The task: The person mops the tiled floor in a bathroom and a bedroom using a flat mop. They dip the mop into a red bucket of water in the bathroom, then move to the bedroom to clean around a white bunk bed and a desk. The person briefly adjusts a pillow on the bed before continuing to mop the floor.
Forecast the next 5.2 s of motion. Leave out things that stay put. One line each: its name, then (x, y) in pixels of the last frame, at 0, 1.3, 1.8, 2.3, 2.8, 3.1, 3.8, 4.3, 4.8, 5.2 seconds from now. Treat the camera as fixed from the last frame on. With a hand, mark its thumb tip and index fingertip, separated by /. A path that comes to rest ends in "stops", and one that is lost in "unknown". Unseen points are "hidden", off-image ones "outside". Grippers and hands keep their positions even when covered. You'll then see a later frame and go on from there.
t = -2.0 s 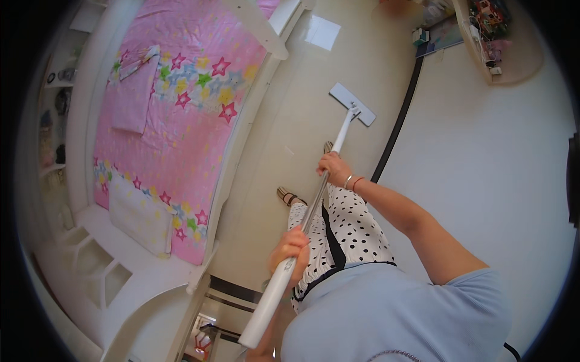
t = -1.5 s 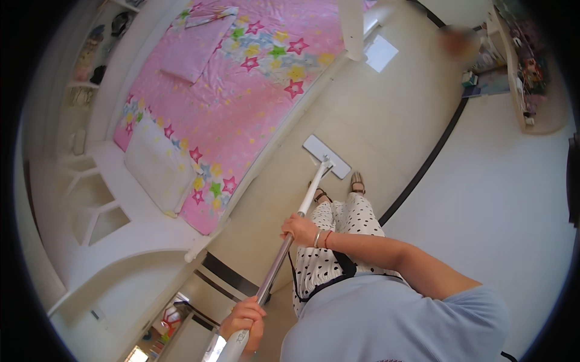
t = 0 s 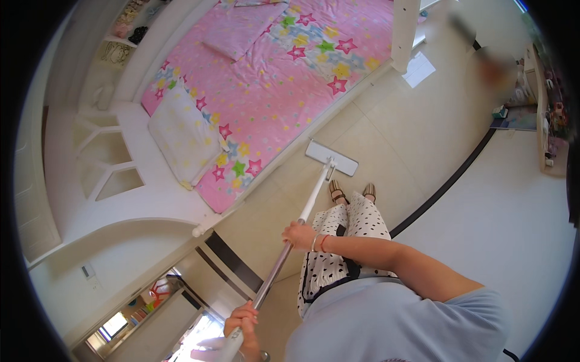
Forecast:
white flat mop with metal pole: (284, 253) (425, 200) (392, 213) (335, 216) (348, 211) (391, 209) (388, 238) (372, 243) (336, 219) (339, 226)
left hand: (248, 317)/(246, 323) (424, 234)/(421, 237) (379, 247)/(377, 249) (318, 266)/(313, 266) (333, 259)/(321, 256) (386, 231)/(382, 235) (403, 261)/(396, 261) (377, 271)/(376, 271) (334, 279)/(330, 282) (339, 289)/(335, 291)
right hand: (290, 241)/(287, 240) (419, 187)/(420, 186) (382, 201)/(383, 202) (318, 202)/(320, 203) (330, 199)/(330, 199) (382, 195)/(381, 195) (369, 220)/(370, 222) (357, 225)/(357, 229) (318, 195)/(321, 199) (323, 206)/(328, 208)

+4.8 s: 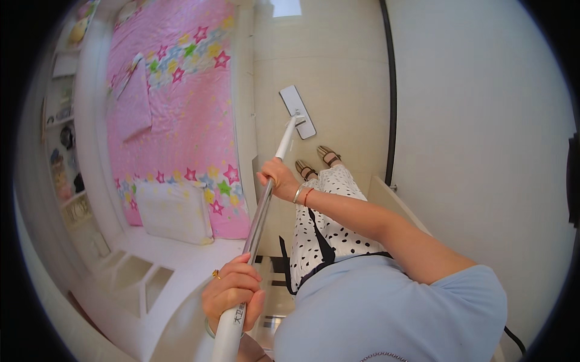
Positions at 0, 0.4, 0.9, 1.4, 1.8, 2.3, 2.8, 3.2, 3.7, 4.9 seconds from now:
white flat mop with metal pole: (266, 195) (281, 198) (293, 167) (275, 223) (286, 265) (292, 288) (280, 220) (281, 193) (286, 269) (295, 291)
left hand: (263, 290)/(253, 297) (303, 291)/(287, 300) (287, 239)/(285, 248) (279, 298)/(281, 303) (289, 325)/(291, 329) (290, 342)/(295, 343) (280, 283)/(282, 285) (283, 249)/(283, 256) (289, 323)/(292, 327) (302, 334)/(299, 340)
right hand: (260, 176)/(267, 178) (277, 180)/(284, 179) (297, 149)/(298, 150) (282, 208)/(280, 208) (290, 248)/(290, 248) (299, 273)/(300, 270) (288, 196)/(286, 198) (288, 169)/(286, 170) (292, 248)/(289, 250) (301, 264)/(300, 266)

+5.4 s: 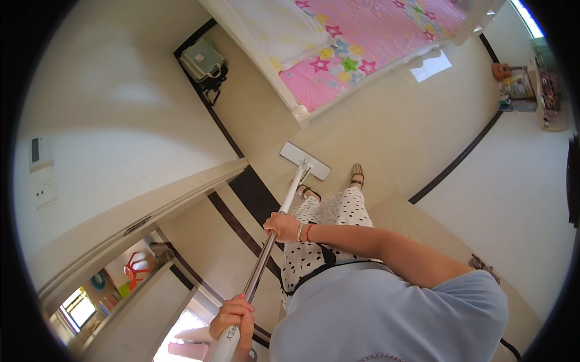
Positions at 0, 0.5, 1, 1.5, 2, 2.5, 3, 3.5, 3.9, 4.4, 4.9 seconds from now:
white flat mop with metal pole: (269, 244) (263, 227) (238, 184) (220, 112) (195, 66) (185, 75) (185, 166) (201, 241) (198, 226) (209, 210) (235, 241)
left hand: (251, 314)/(242, 321) (248, 305)/(235, 308) (236, 252)/(224, 262) (214, 142)/(198, 150) (184, 75)/(173, 79) (166, 88)/(158, 92) (160, 212)/(155, 220) (153, 288)/(156, 292) (152, 290)/(155, 293) (176, 269)/(176, 275) (185, 299)/(180, 302)
right hand: (271, 234)/(272, 233) (265, 209)/(272, 210) (241, 169)/(247, 170) (227, 107)/(230, 105) (206, 60)/(208, 60) (201, 75)/(202, 73) (205, 159)/(204, 158) (226, 229)/(228, 228) (223, 213)/(225, 213) (225, 198)/(225, 197) (252, 229)/(254, 229)

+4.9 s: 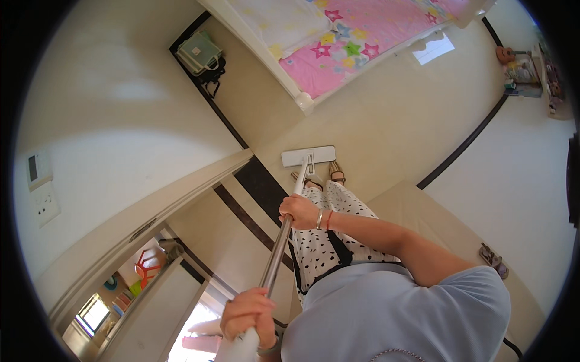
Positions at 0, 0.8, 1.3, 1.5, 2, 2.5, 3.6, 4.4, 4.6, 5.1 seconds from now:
white flat mop with metal pole: (284, 233) (361, 217) (303, 248) (332, 229) (396, 159) (321, 239) (390, 206) (304, 264) (357, 228) (334, 194)
left hand: (264, 310)/(255, 315) (316, 282)/(311, 291) (274, 330)/(266, 329) (321, 320)/(304, 323) (373, 218)/(368, 225) (275, 314)/(273, 320) (357, 242)/(348, 245) (239, 285)/(232, 286) (272, 261)/(265, 262) (262, 230)/(273, 236)
right hand: (287, 219)/(288, 218) (325, 199)/(323, 198) (284, 236)/(281, 233) (307, 221)/(306, 219) (366, 154)/(365, 151) (293, 230)/(293, 228) (370, 184)/(370, 183) (286, 213)/(289, 214) (311, 194)/(313, 192) (303, 210)/(303, 205)

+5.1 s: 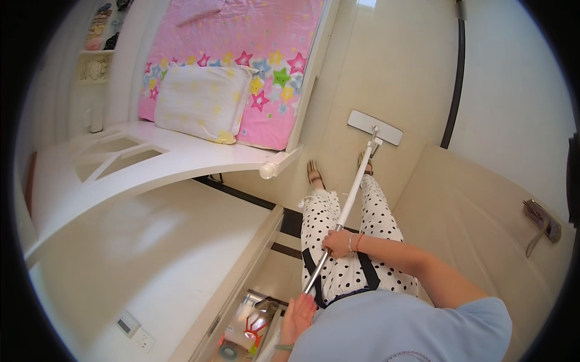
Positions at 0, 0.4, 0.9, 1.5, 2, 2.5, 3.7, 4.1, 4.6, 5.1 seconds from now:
white flat mop with metal pole: (325, 255) (317, 208) (305, 165) (305, 165) (305, 165) (305, 165) (352, 186) (347, 122) (327, 73) (328, 50)
left hand: (291, 299)/(305, 296) (264, 155)/(267, 154) (257, 152)/(263, 143) (257, 155)/(259, 154) (258, 161)/(266, 159) (265, 159)/(266, 160) (350, 210)/(335, 210) (334, 61)/(334, 68) (324, 0)/outside (340, 77)/(339, 75)
right hand: (331, 253)/(329, 247) (318, 209)/(323, 210) (298, 173)/(303, 170) (284, 157)/(283, 158) (286, 163)/(287, 163) (274, 160)/(281, 154) (345, 178)/(357, 165) (352, 130)/(363, 115) (337, 114)/(348, 98) (334, 98)/(350, 90)

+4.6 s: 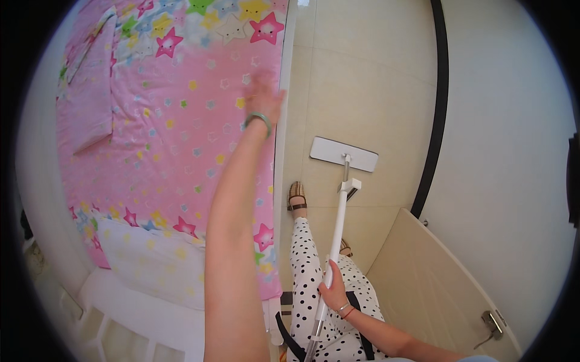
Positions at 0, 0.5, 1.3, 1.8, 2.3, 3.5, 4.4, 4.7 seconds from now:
white flat mop with metal pole: (324, 299) (332, 307) (343, 313) outside (432, 361) outside outside outside
left hand: (280, 89)/(268, 73) (333, 280)/(330, 275) outside outside outside outside outside outside
right hand: (325, 282)/(332, 260) (323, 280)/(335, 256) (347, 273)/(342, 261) (361, 322)/(372, 316) (405, 249)/(413, 244) (336, 337)/(344, 329) (347, 346)/(353, 341) (344, 345)/(350, 341)

